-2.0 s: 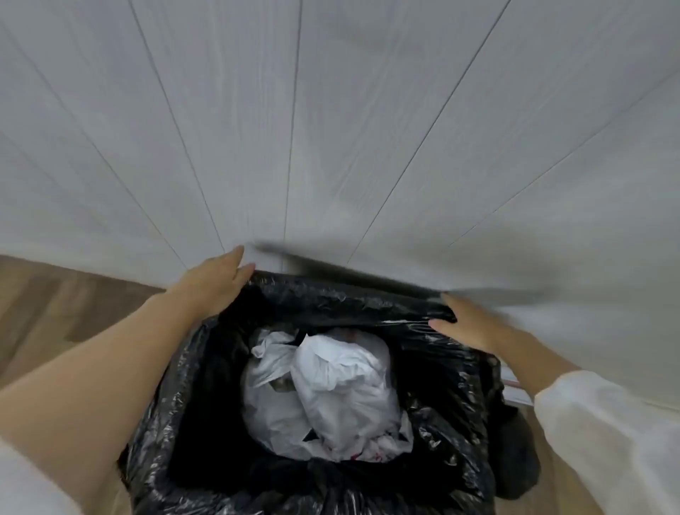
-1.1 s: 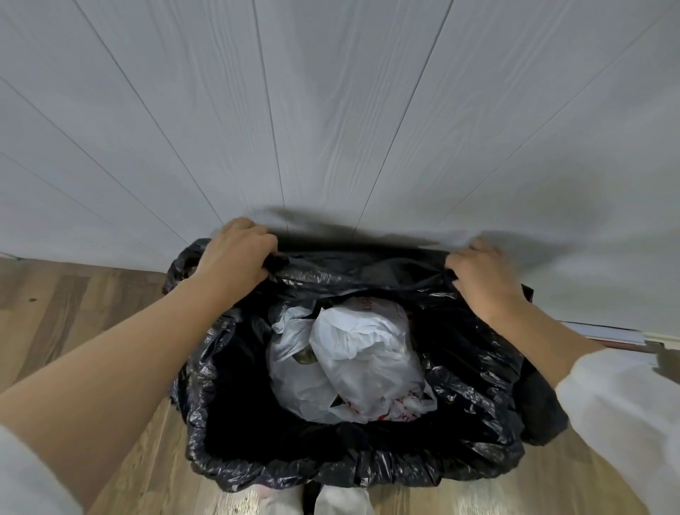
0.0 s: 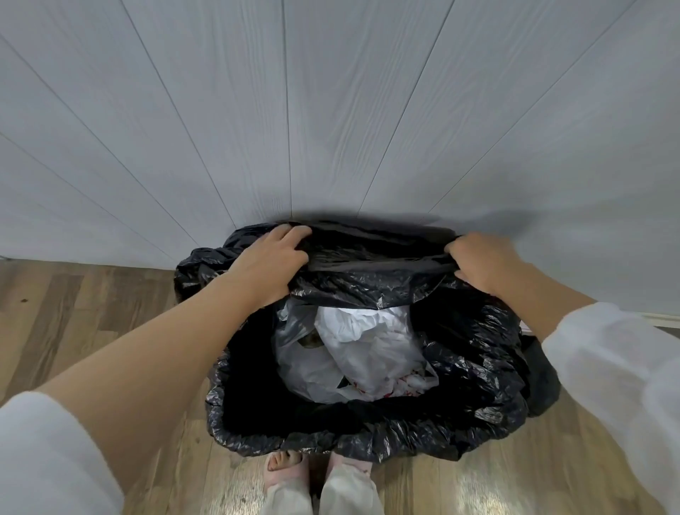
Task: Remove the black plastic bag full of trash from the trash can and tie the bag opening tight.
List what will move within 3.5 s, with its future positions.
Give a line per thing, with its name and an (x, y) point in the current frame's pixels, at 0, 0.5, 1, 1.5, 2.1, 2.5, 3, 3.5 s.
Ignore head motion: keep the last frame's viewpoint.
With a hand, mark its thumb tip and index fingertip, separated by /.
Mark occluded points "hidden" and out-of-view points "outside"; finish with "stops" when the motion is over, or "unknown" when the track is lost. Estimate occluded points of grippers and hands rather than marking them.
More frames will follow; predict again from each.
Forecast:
black trash bag full of trash: (356, 345) (359, 360) (365, 394) (366, 409) (396, 491) (381, 464) (377, 460) (351, 420)
left hand: (292, 277)/(298, 262) (292, 307)/(293, 283) (275, 405)/(242, 326) (236, 458)/(184, 416) (350, 479)/(342, 492) (369, 436)/(386, 461) (333, 407)/(345, 415) (368, 495)/(351, 513)
right hand: (454, 264)/(448, 248) (461, 296)/(458, 275) (450, 390)/(479, 311) (496, 424)/(519, 356) (438, 461)/(447, 476) (377, 494)/(381, 498) (408, 500)/outside (395, 372)/(399, 370)

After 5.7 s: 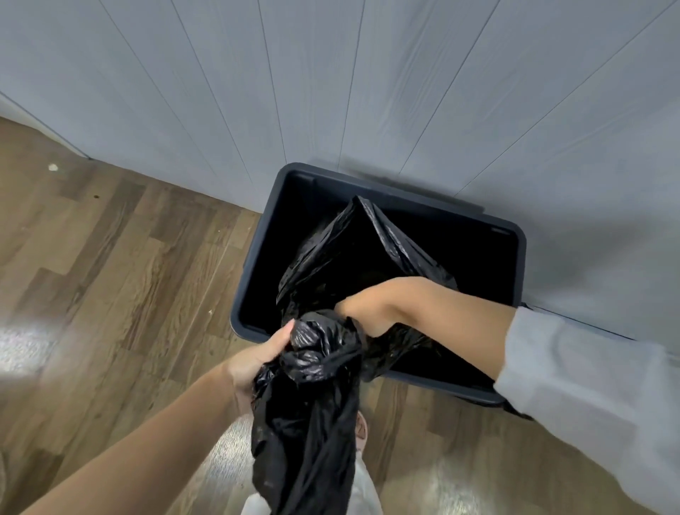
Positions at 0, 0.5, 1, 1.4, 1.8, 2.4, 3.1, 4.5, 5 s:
black trash bag full of trash: hidden (352, 360) (357, 298) (370, 286) (369, 303) (363, 306) (375, 282) (371, 273) hidden

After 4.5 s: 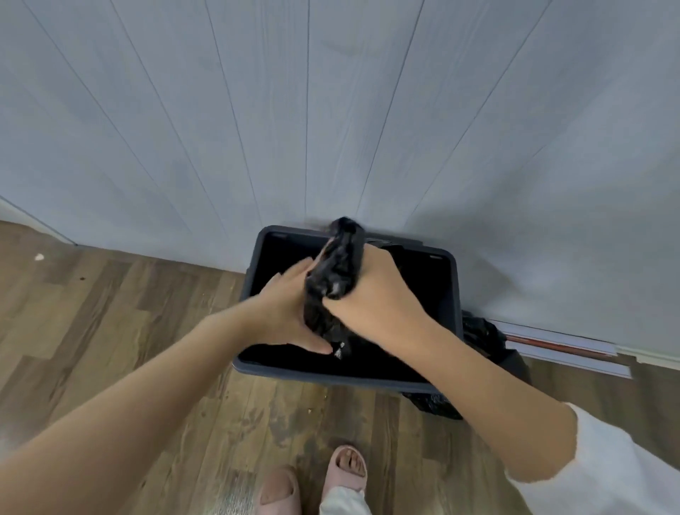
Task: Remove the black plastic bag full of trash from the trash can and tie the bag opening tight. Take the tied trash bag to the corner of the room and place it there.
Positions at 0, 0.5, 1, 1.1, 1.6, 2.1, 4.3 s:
black trash bag full of trash: (331, 289) (372, 295) (582, 247) outside hidden hidden outside
right hand: (318, 280)/(327, 288) (377, 349)/(354, 211) (415, 268)/(552, 212) (522, 204)/(599, 179) unknown

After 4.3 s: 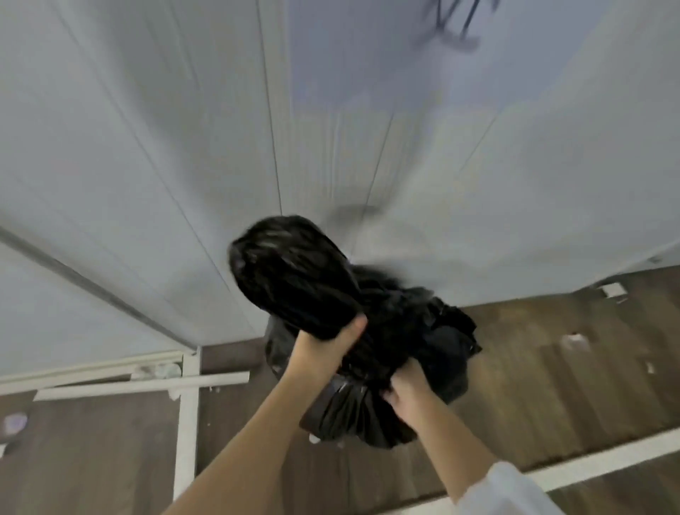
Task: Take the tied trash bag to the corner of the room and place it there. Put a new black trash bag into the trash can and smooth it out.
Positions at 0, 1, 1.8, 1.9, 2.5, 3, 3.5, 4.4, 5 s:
black trash bag full of trash: (372, 345) (312, 334) hidden hidden hidden hidden hidden hidden hidden
left hand: (364, 321)/(349, 305) (183, 351)/(142, 259) unknown
right hand: (362, 368)/(357, 358) (345, 263)/(367, 234) unknown

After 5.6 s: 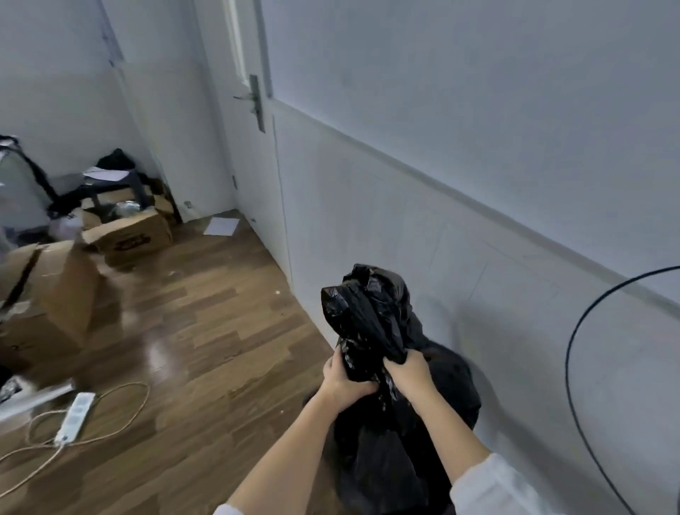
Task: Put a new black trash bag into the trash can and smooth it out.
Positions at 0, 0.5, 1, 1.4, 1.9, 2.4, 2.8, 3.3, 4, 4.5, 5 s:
empty black trash bag: (391, 388) (416, 422) (388, 483) (389, 473) (383, 456) (391, 453) (391, 458) (389, 453) (369, 478) (402, 449) (402, 472)
left hand: (378, 383)/(346, 341) (361, 397)/(364, 394) (357, 465)/(351, 464) (363, 443)/(379, 430) (376, 393)/(376, 407) (349, 383)/(362, 377) (351, 382)/(362, 370) (370, 398)/(388, 365) (345, 453)/(359, 435) (386, 356)/(387, 353) (377, 362)/(381, 361)
right hand: (383, 356)/(384, 361) (387, 416)/(392, 406) (359, 484)/(364, 486) (377, 441)/(382, 448) (366, 440)/(398, 434) (429, 467)/(434, 452) (415, 485)/(435, 455) (414, 423)/(422, 439) (372, 492)/(384, 494) (473, 460)/(483, 450) (481, 495)/(465, 477)

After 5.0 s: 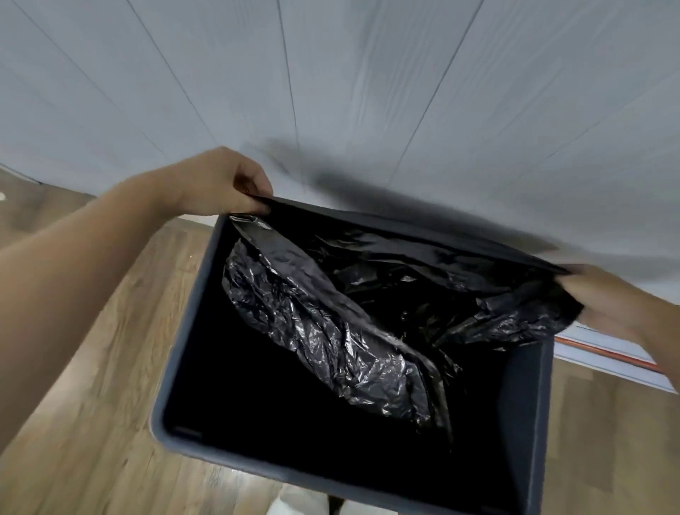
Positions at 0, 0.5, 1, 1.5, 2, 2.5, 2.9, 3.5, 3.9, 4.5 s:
empty black trash bag: (382, 303) (382, 314) (384, 316) (378, 335) (374, 399) (378, 401) (373, 427) (378, 385) (377, 408) (359, 403)
left hand: (263, 212)/(269, 204) (234, 220)/(233, 221) (200, 234)/(214, 217) (316, 365)/(296, 322) (230, 448)/(177, 356) (240, 455)/(215, 392) outside/(335, 494) outside/(315, 462) outside/(428, 454) (237, 481)/(271, 430)
right hand: (539, 287)/(508, 282) (535, 298)/(526, 301) (586, 265)/(562, 278) (439, 396)/(445, 334) (500, 493)/(620, 455) outside/(518, 486) outside outside (555, 452)/(557, 422) outside/(429, 476)

